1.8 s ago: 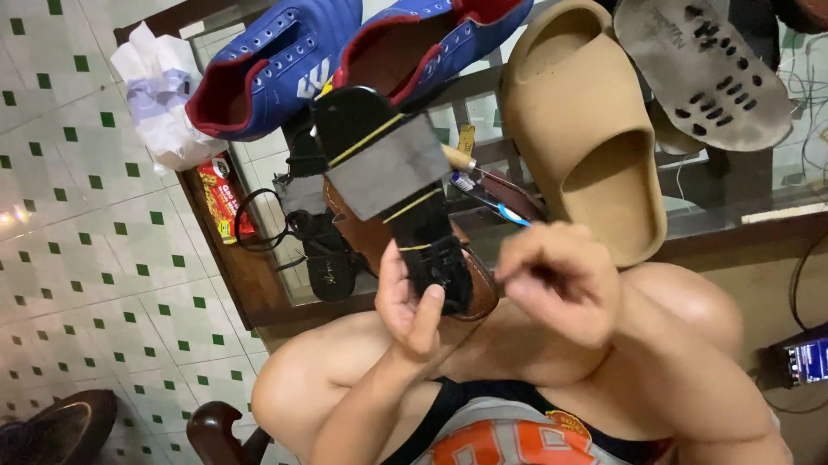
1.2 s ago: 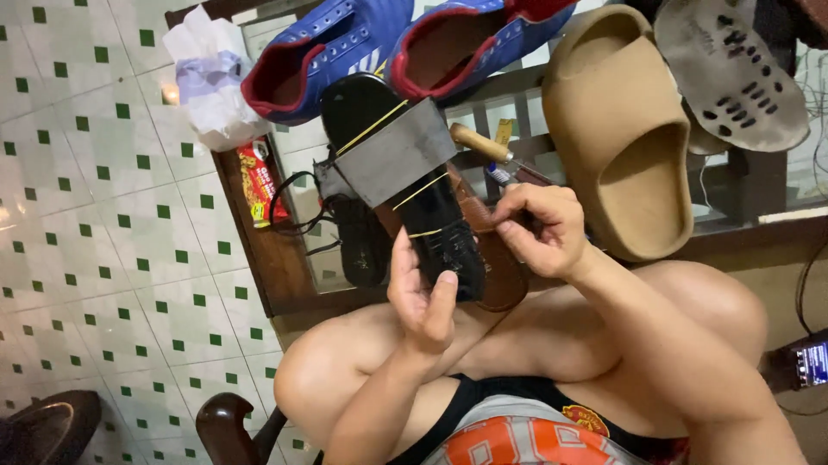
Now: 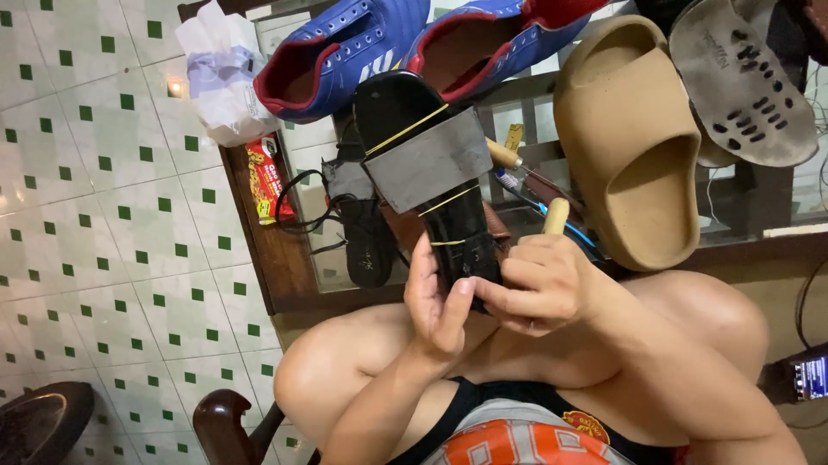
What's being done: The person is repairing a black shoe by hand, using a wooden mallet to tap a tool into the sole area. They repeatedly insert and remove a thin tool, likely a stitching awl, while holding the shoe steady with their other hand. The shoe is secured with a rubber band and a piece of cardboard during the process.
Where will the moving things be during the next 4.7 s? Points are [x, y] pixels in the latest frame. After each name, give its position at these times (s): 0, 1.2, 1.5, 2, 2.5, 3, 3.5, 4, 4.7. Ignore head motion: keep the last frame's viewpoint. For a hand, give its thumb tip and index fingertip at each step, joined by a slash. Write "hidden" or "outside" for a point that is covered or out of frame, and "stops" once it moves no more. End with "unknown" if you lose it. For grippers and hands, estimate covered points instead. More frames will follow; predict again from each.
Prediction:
black sandal with grey strap and rubber bands: [431, 187] [428, 189] [420, 190] [397, 189] [406, 186] [412, 187] [423, 187] [426, 191] [432, 189]
wooden-handled stitching awl: [551, 232] [534, 294] [578, 241] [510, 254] [515, 279] [521, 265] [531, 266] stops
left hand: [465, 284]/[440, 223] [464, 286]/[438, 226] [460, 288]/[431, 227] [448, 286]/[413, 225] [457, 282]/[422, 225] [466, 282]/[427, 230] [470, 282]/[435, 233] [470, 282]/[435, 238] [468, 284]/[442, 234]
right hand: [491, 303]/[474, 290] [491, 226]/[496, 239] [522, 220]/[540, 210] [481, 249]/[491, 222] [486, 278]/[479, 280] [497, 267]/[484, 267] [497, 278]/[484, 276] [486, 277]/[481, 279] [500, 266]/[492, 269]

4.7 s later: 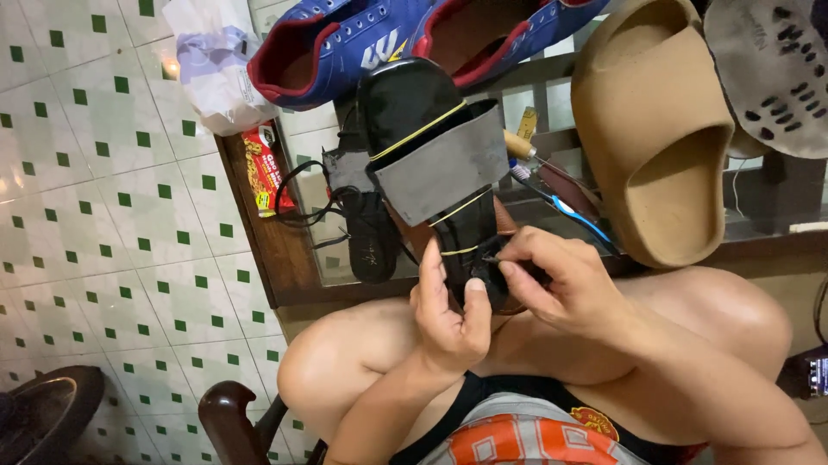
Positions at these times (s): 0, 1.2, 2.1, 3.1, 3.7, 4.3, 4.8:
black sandal with grey strap and rubber bands: [437, 183] [446, 189] [450, 189] [459, 187] [459, 188] [462, 191] [451, 189]
wooden-handled stitching awl: [538, 273] [558, 270] [567, 265] [574, 261] [573, 262] [578, 262] [564, 269]
left hand: [474, 285]/[448, 231] [483, 284]/[454, 232] [491, 284]/[454, 231] stops
right hand: [508, 267]/[500, 269] [507, 283]/[502, 279] [505, 276]/[529, 288] [511, 267]/[541, 292] [513, 270]/[542, 293] [516, 280]/[546, 295] [510, 285]/[534, 291]

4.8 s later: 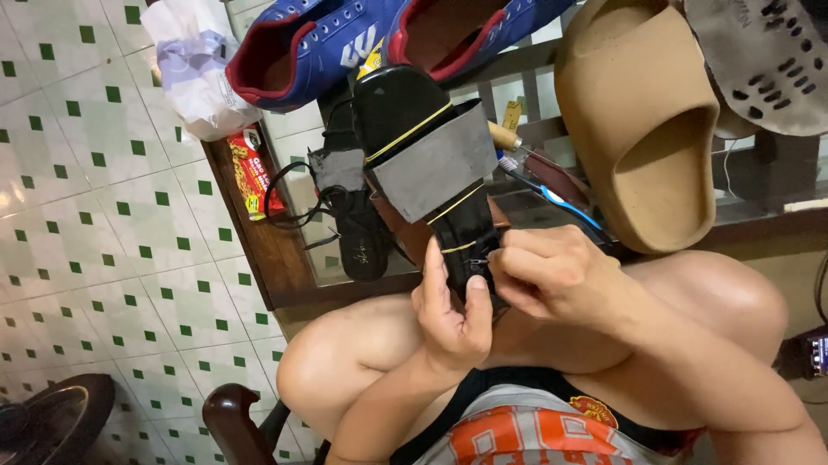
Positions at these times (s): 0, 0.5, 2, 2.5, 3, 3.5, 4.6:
black sandal with grey strap and rubber bands: [435, 187] [433, 189] [441, 191] [451, 192] [447, 188] [439, 190] [436, 188]
right hand: [493, 281]/[518, 285] [491, 285]/[519, 285] [496, 295]/[531, 291] [499, 288]/[541, 296] [497, 277]/[535, 293] [489, 286]/[527, 293] [505, 280]/[512, 284]

